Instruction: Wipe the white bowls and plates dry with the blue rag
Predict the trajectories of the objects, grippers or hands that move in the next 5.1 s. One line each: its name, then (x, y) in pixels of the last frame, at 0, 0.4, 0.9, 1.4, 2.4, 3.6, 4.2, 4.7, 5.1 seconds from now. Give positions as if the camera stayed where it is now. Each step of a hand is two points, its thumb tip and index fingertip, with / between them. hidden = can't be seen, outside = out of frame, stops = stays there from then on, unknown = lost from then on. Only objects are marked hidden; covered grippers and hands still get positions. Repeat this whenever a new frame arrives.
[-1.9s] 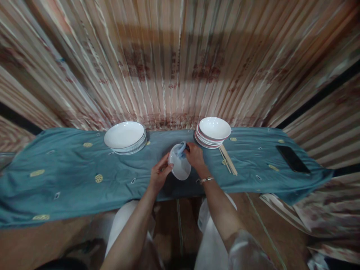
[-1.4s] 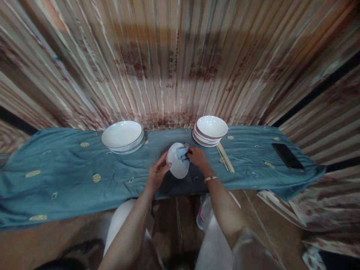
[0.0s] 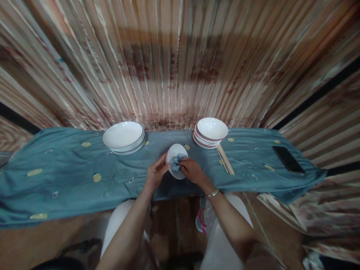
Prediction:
blue rag: (177, 161) (175, 150) (175, 164) (179, 156) (175, 164) (178, 162) (173, 147) (170, 143) (181, 154)
right hand: (182, 166)/(177, 167) (174, 157)/(170, 150) (171, 164)/(169, 167) (183, 161)/(179, 159) (175, 166)/(175, 170) (181, 163)/(178, 164) (174, 154)/(169, 146) (174, 152)/(170, 142) (188, 155)/(185, 149)

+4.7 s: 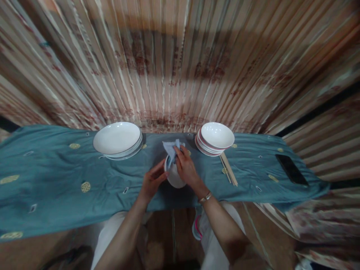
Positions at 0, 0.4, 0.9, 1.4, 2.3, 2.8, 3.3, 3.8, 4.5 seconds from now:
blue rag: (172, 150) (182, 160) (180, 164) (177, 176) (174, 171) (169, 168) (170, 155) (174, 156) (173, 183)
right hand: (176, 161)/(171, 148) (190, 162)/(187, 155) (189, 170)/(185, 162) (180, 183)/(177, 185) (175, 177)/(174, 179) (172, 173)/(166, 163) (175, 157)/(171, 149) (174, 161)/(175, 150) (174, 183)/(179, 192)

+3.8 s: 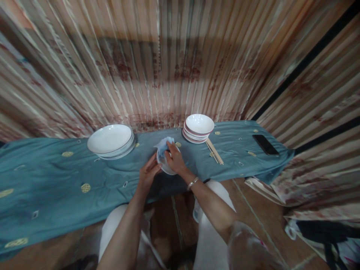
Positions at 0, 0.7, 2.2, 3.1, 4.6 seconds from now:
blue rag: (165, 148) (167, 169) (161, 165) (173, 168) (158, 154)
right hand: (165, 152)/(165, 142) (168, 169)/(173, 176) (164, 168)/(159, 169) (175, 170)/(170, 170) (158, 160)/(156, 147)

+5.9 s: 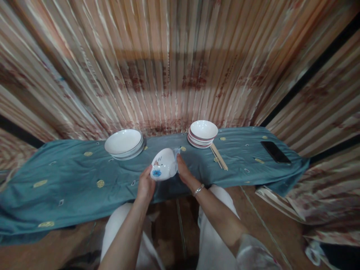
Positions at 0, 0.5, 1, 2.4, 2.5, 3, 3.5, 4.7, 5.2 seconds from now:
white bowl with blue flower pattern: (165, 164) (170, 159) (172, 159) (162, 166) (161, 166) (163, 167) (165, 167) (163, 165) (160, 164)
blue rag: (177, 154) (180, 146) (177, 145) (171, 155) (167, 155) (165, 154) (171, 152) (175, 151) (166, 155)
left hand: (153, 164)/(157, 163) (159, 160)/(163, 160) (164, 162)/(164, 158) (152, 165)/(154, 164) (153, 165)/(154, 164) (156, 165)/(156, 165) (157, 166)/(156, 167) (152, 163)/(154, 163) (151, 162)/(154, 161)
right hand: (176, 153)/(173, 151) (179, 147)/(176, 143) (176, 147)/(175, 142) (170, 159)/(169, 149) (164, 165)/(166, 150) (163, 163)/(161, 150) (169, 156)/(169, 148) (175, 152)/(169, 152) (164, 167)/(166, 150)

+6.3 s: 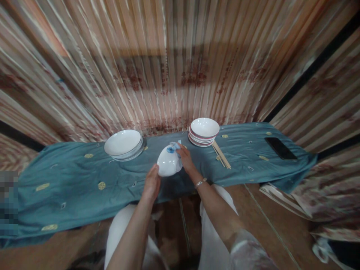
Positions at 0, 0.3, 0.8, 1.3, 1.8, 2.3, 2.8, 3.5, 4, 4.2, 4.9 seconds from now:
white bowl with blue flower pattern: (169, 160) (160, 166) (159, 169) (163, 168) (167, 165) (162, 162) (160, 164) (157, 163) (153, 161) (154, 161) (161, 161)
blue rag: (176, 147) (165, 152) (160, 157) (175, 153) (174, 149) (157, 160) (163, 159) (170, 158) (161, 169) (159, 169) (159, 159)
left hand: (160, 164)/(162, 162) (152, 164)/(152, 161) (153, 169)/(152, 168) (150, 168)/(153, 168) (157, 166)/(161, 164) (154, 165)/(157, 161) (150, 162)/(156, 159) (145, 163)/(152, 158) (141, 160)/(150, 156) (143, 161)/(151, 158) (148, 161)/(156, 159)
right hand: (176, 149)/(171, 143) (164, 163)/(161, 151) (159, 170)/(157, 156) (174, 154)/(170, 150) (174, 152)/(170, 145) (157, 172)/(151, 162) unknown

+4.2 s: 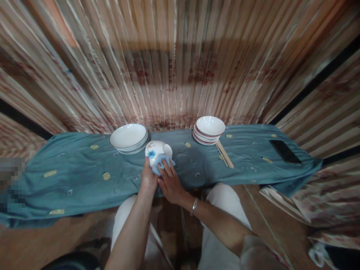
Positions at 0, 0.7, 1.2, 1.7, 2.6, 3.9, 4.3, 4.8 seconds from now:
white bowl with blue flower pattern: (158, 155) (165, 156) (170, 160) (167, 157) (161, 152) (157, 155) (161, 155) (162, 156)
blue rag: (163, 164) (163, 154) (176, 145) (173, 155) (166, 175) (170, 159) stops
left hand: (147, 155)/(155, 153) (153, 155)/(161, 154) (162, 159)/(165, 160) (154, 156)/(159, 156) (148, 153)/(153, 149) (144, 156)/(149, 149) (149, 156)/(155, 150) (152, 155)/(158, 153)
right hand: (158, 180)/(156, 165) (162, 165)/(159, 153) (178, 148)/(174, 142) unknown

